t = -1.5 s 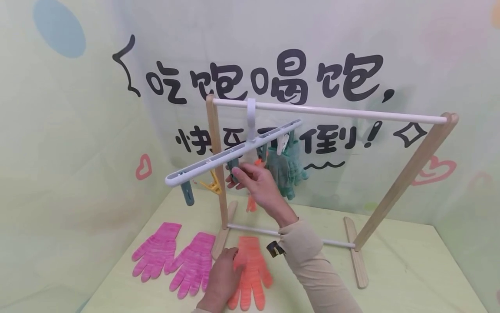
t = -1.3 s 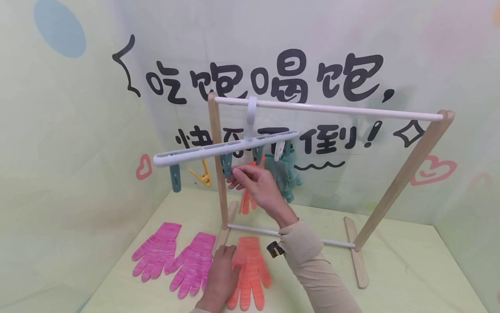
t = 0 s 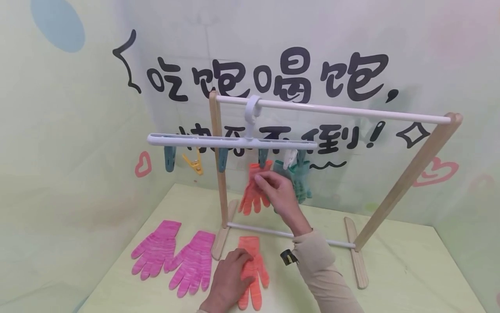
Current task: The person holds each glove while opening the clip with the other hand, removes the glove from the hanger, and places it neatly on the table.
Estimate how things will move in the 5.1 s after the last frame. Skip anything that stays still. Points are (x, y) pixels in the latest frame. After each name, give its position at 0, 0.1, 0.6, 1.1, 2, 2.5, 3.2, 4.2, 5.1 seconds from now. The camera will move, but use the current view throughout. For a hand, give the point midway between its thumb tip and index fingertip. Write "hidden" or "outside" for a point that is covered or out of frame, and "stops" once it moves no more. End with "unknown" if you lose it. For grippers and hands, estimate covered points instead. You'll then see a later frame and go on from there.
orange glove: (256, 187) (256, 187) (256, 187) (260, 181) (254, 193) (258, 196) (260, 198) (265, 200) (278, 222)
left hand: (247, 269) (247, 269) (247, 268) (246, 268) (247, 269) (247, 269) (235, 224) (262, 161) (264, 162)
right hand: (247, 177) (250, 179) (258, 180) (262, 176) (251, 191) (255, 193) (258, 196) (259, 197) (275, 220)

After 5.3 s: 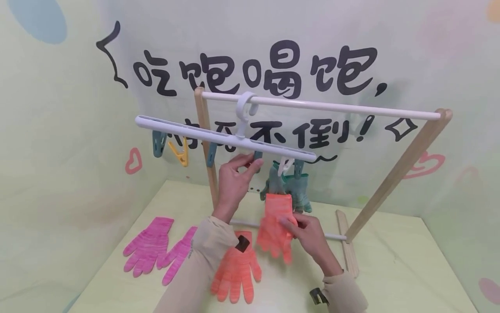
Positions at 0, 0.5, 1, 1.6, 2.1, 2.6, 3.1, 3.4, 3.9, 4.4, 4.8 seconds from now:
orange glove: (277, 226) (296, 248) (295, 268) (296, 281) (297, 281) (291, 279) stops
right hand: (279, 226) (292, 242) (289, 251) (292, 262) (297, 263) (299, 261) (297, 248) (292, 242) (281, 229) (275, 206) (270, 202)

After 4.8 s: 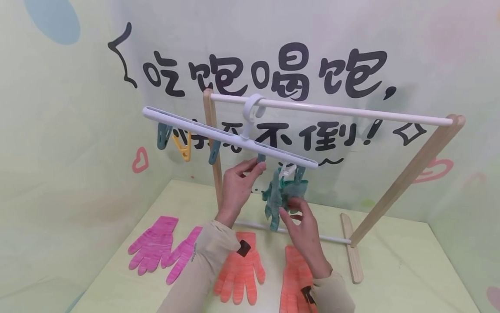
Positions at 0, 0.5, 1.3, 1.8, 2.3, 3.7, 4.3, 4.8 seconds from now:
green glove: (273, 199) (272, 197) (269, 203) (269, 208) (273, 210) (335, 257) (371, 284) (376, 287)
left hand: (257, 162) (259, 162) (264, 170) (277, 172) (277, 172) (272, 172) stops
right hand: (276, 204) (270, 200) (268, 208) (268, 209) (271, 211) (329, 248) (369, 276) unknown

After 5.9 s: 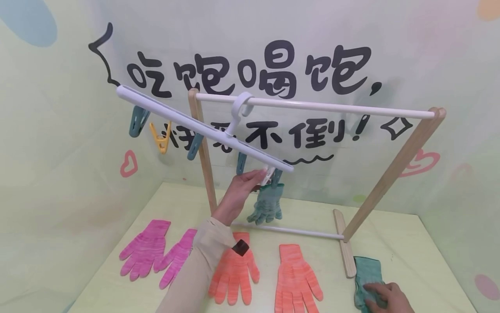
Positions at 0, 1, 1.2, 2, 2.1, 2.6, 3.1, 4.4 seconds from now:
green glove: (268, 203) (268, 203) (268, 203) (268, 203) (268, 203) (256, 209) (272, 207) (281, 221)
left hand: (260, 173) (260, 172) (260, 172) (263, 174) (262, 174) (262, 174) (269, 179) (280, 178)
right hand: (355, 295) (346, 275) (331, 262) (278, 208) (273, 207) (266, 213) (270, 215) (278, 226)

